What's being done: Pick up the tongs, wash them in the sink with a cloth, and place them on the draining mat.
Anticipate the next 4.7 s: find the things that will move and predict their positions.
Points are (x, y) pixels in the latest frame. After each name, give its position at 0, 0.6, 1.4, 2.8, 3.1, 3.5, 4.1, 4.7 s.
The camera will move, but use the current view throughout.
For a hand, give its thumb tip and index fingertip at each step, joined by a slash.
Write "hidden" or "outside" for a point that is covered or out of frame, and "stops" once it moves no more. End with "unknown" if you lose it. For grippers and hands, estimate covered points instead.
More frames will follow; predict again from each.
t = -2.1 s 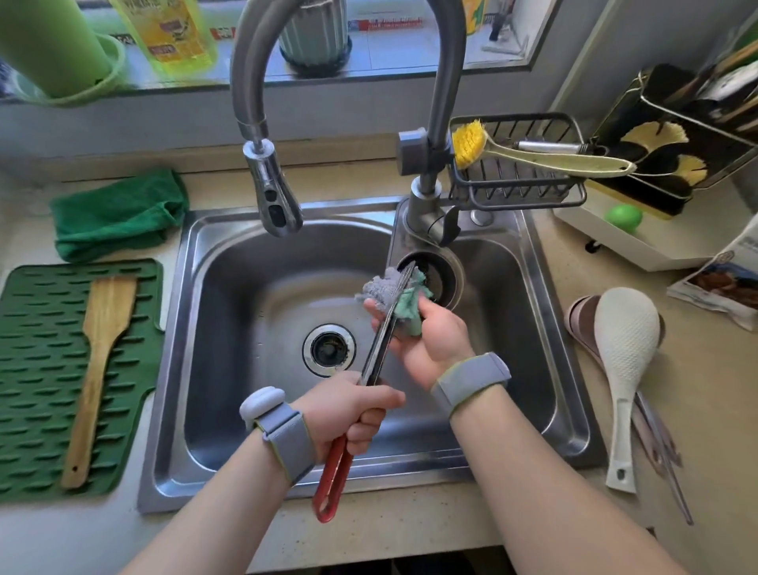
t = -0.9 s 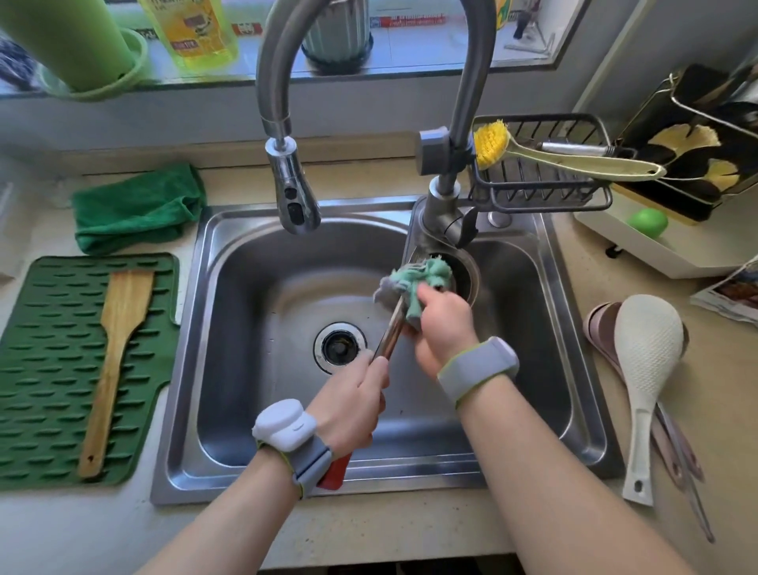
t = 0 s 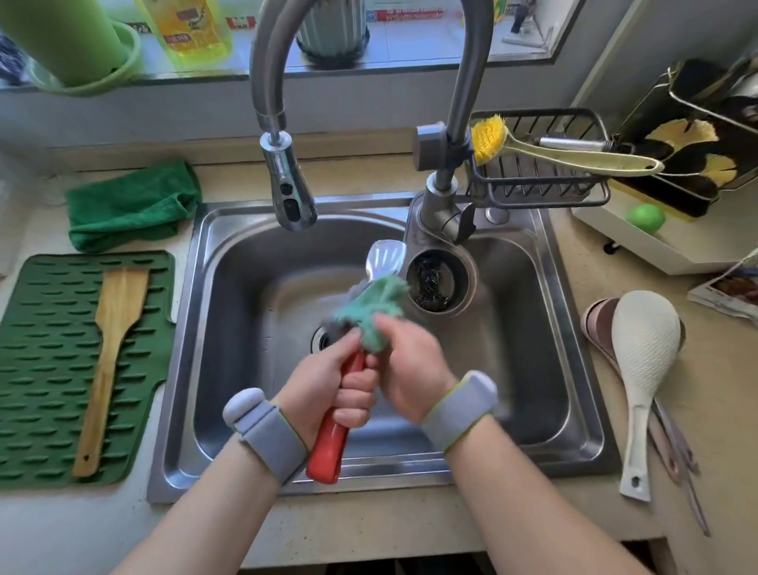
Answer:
metal tongs with red handle: (356, 353) (353, 354) (351, 361) (348, 360) (352, 350) (356, 368) (350, 370) (393, 342)
mint green and grey dishcloth: (372, 308) (369, 314) (410, 298) (368, 303) (377, 298) (380, 285) (376, 290) (373, 277)
left hand: (370, 329)/(371, 367) (350, 326)/(361, 376) (354, 321)/(358, 381) (363, 316)/(353, 372) (361, 324)/(361, 361) (359, 324)/(371, 369) (358, 315)/(353, 374) (331, 238)/(342, 273)
right hand: (374, 316)/(354, 323) (365, 336)/(347, 334) (415, 323)/(408, 300) (354, 286)/(353, 314) (374, 289)/(368, 309) (387, 277)/(363, 276) (377, 270)/(349, 275) (357, 290)/(355, 299)

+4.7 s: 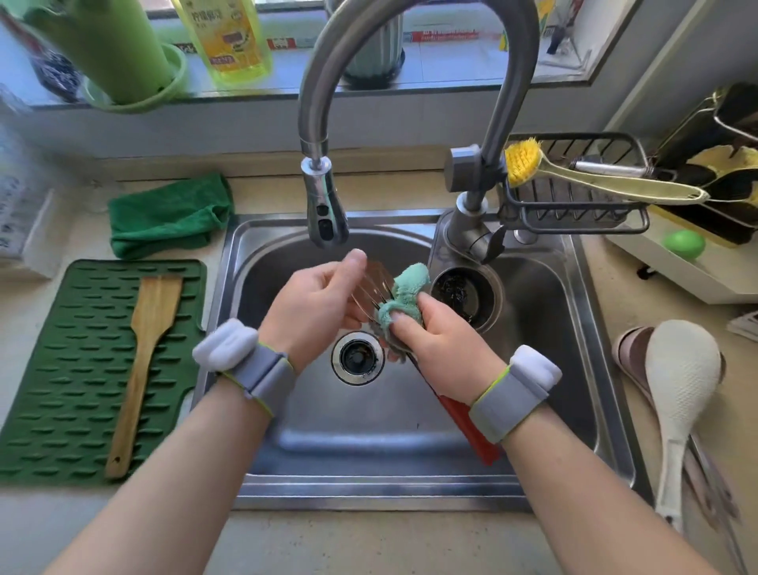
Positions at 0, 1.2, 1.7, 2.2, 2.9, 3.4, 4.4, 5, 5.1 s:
metal tongs with red handle: (422, 365) (394, 341) (404, 358) (442, 360) (402, 357) (403, 359) (429, 379) (403, 355) (407, 369)
mint green and grey dishcloth: (404, 299) (461, 331) (401, 322) (375, 322) (416, 319) (444, 323) (387, 355) (364, 320) (285, 327)
left hand: (365, 260)/(373, 294) (280, 317)/(299, 324) (308, 322)/(325, 325) (315, 329)/(340, 366) (296, 349)/(319, 351) (289, 345)/(309, 347) (326, 361)/(348, 374) (311, 345)/(329, 352) (313, 346)/(332, 359)
right hand: (388, 311)/(384, 319) (455, 346)/(451, 336) (398, 348)/(392, 329) (387, 357)/(399, 352) (444, 331)/(432, 339) (474, 334)/(462, 347) (374, 376)/(402, 372) (368, 335)/(363, 346) (310, 330)/(316, 337)

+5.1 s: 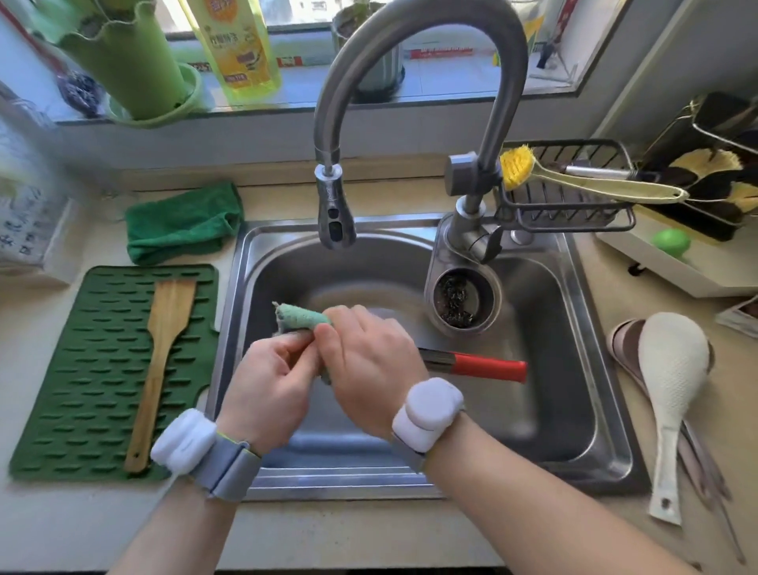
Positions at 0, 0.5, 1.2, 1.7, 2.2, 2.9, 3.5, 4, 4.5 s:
metal tongs with red handle: (415, 357) (425, 345) (415, 350) (414, 359) (441, 358) (340, 354) (211, 343) (137, 345) (101, 364)
mint green and grey dishcloth: (302, 320) (351, 314) (327, 323) (381, 340) (387, 341) (342, 335) (275, 353) (197, 360) (166, 360)
left hand: (328, 337)/(345, 349) (323, 332)/(338, 341) (313, 332)/(325, 347) (326, 319)/(334, 340) (339, 342)/(362, 361) (246, 319)/(270, 326) (132, 288)/(157, 307) (180, 340)/(184, 345) (136, 355)/(122, 352)
right hand: (326, 321)/(329, 330) (353, 338)/(357, 339) (335, 357)/(343, 317) (374, 372)/(384, 351) (409, 358)/(403, 335) (329, 361)/(341, 343) (251, 370)/(292, 358) (177, 371)/(217, 377) (167, 321)/(187, 361)

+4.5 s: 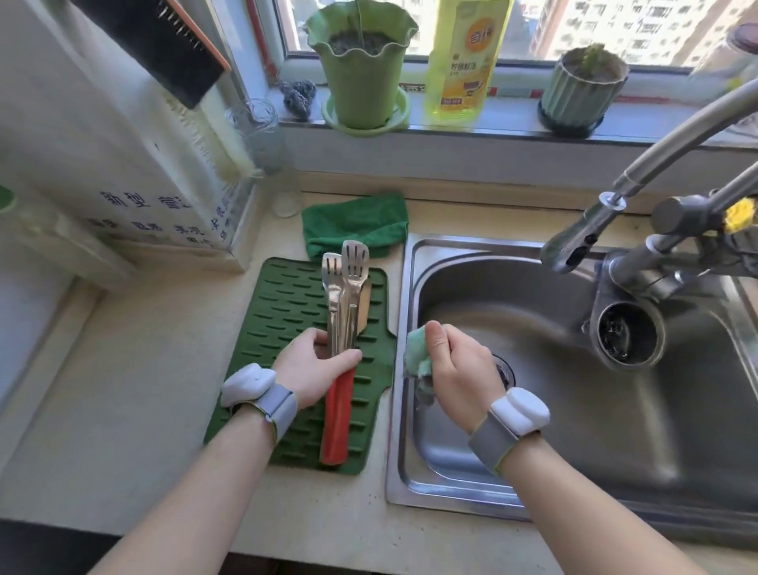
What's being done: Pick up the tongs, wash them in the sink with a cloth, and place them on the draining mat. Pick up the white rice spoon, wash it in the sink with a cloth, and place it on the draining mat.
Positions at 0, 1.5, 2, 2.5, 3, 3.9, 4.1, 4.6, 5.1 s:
mint green and grey dishcloth: (418, 358) outside outside outside outside (743, 323) (738, 345) (699, 364) (691, 324)
white rice spoon: outside outside outside outside outside (682, 403) (664, 405) (670, 402) (647, 401)
left hand: (364, 349)/(336, 343) (715, 418)/(709, 420) outside outside outside (711, 393)/(730, 395) (693, 393)/(711, 397) (694, 389)/(712, 394) (685, 392)/(678, 390)
right hand: (429, 321)/(431, 362) outside outside outside outside outside/(731, 320) (743, 382)/(728, 335) (731, 350)/(713, 356) (693, 342)/(659, 329)

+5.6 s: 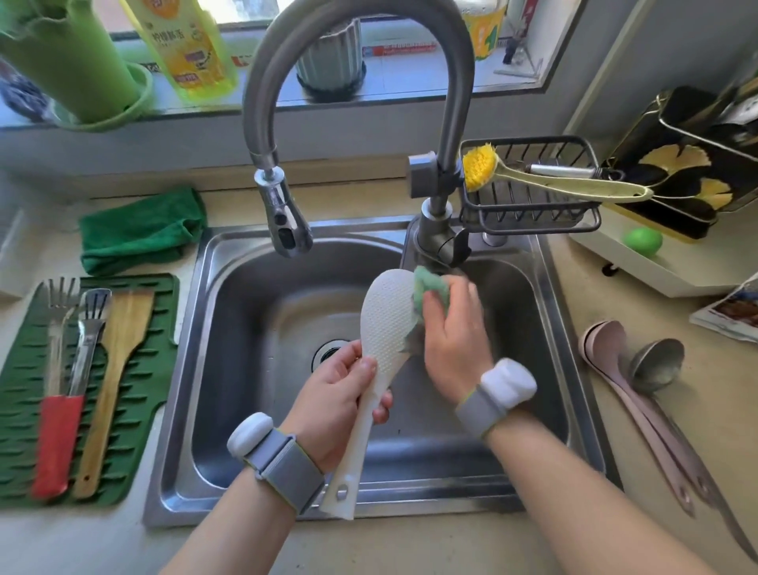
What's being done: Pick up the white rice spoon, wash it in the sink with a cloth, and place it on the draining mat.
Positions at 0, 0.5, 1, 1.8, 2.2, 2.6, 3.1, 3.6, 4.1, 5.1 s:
mint green and grey dishcloth: (426, 299) (391, 281) (421, 295) (374, 319) (335, 312) (327, 298) (333, 303) (426, 329) (354, 325) (312, 318)
white rice spoon: (375, 373) (372, 368) (379, 361) (377, 346) (397, 351) (387, 354) (357, 343) (335, 336) (320, 337) (345, 347)
left hand: (373, 360)/(389, 353) (375, 355)/(388, 354) (374, 353)/(390, 344) (321, 279)/(366, 278) (314, 283)/(365, 274) (300, 292)/(351, 277) (268, 286)/(303, 286) (230, 295)/(264, 291) (223, 301)/(257, 294) (268, 295)/(305, 294)
right hand: (428, 296)/(424, 295) (387, 289)/(389, 285) (426, 275)/(418, 272) (366, 314)/(372, 311) (319, 320)/(321, 310) (325, 296)/(333, 293) (330, 318)/(339, 317) (426, 315)/(431, 322) (364, 324)/(369, 329) (296, 316)/(303, 309)

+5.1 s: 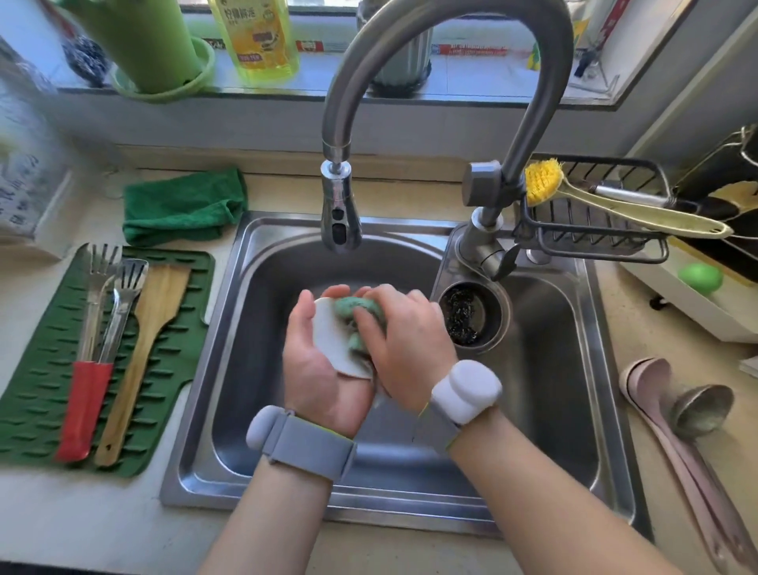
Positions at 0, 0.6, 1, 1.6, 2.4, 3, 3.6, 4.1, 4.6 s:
mint green and grey dishcloth: (359, 319) (341, 321) (377, 305) (364, 319) (474, 348) (346, 321) (482, 358) (446, 357) (384, 326)
white rice spoon: (391, 353) (408, 353) (400, 356) (366, 348) (374, 335) (422, 353) (412, 351) (421, 351) (416, 344)
left hand: (319, 290)/(356, 294) (328, 290)/(367, 283) (334, 288)/(370, 287) (273, 281)/(316, 289) (279, 280)/(311, 281) (341, 295)/(375, 293) (317, 288)/(344, 295) (340, 273)/(381, 287) (337, 294)/(366, 274)
right hand: (345, 316)/(349, 308) (345, 324)/(350, 318) (377, 305)/(382, 306) (381, 332)/(384, 337) (471, 336)/(470, 342) (342, 317)/(345, 307) (483, 347)/(481, 356) (421, 355)/(416, 341) (389, 319)/(374, 307)

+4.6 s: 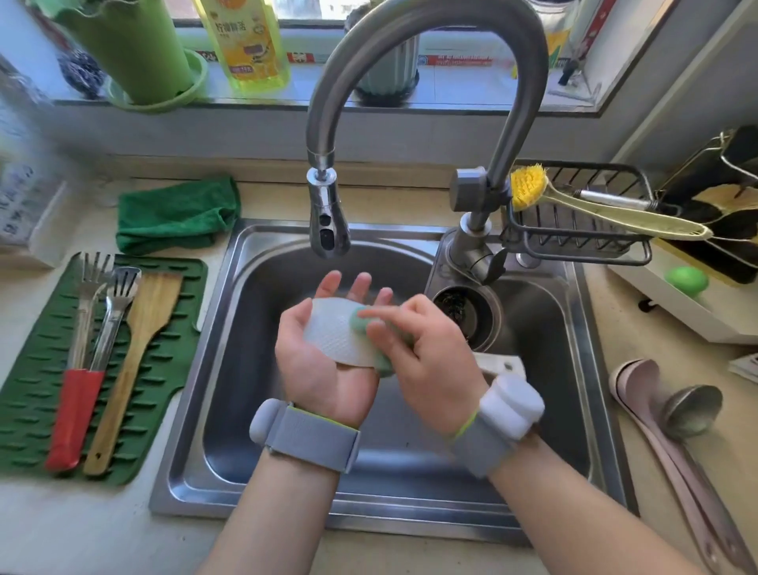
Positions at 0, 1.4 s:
white rice spoon: (403, 347) (428, 382)
left hand: (323, 298)/(352, 279) (343, 302)/(394, 288)
right hand: (373, 322)/(359, 311) (348, 327)/(351, 328)

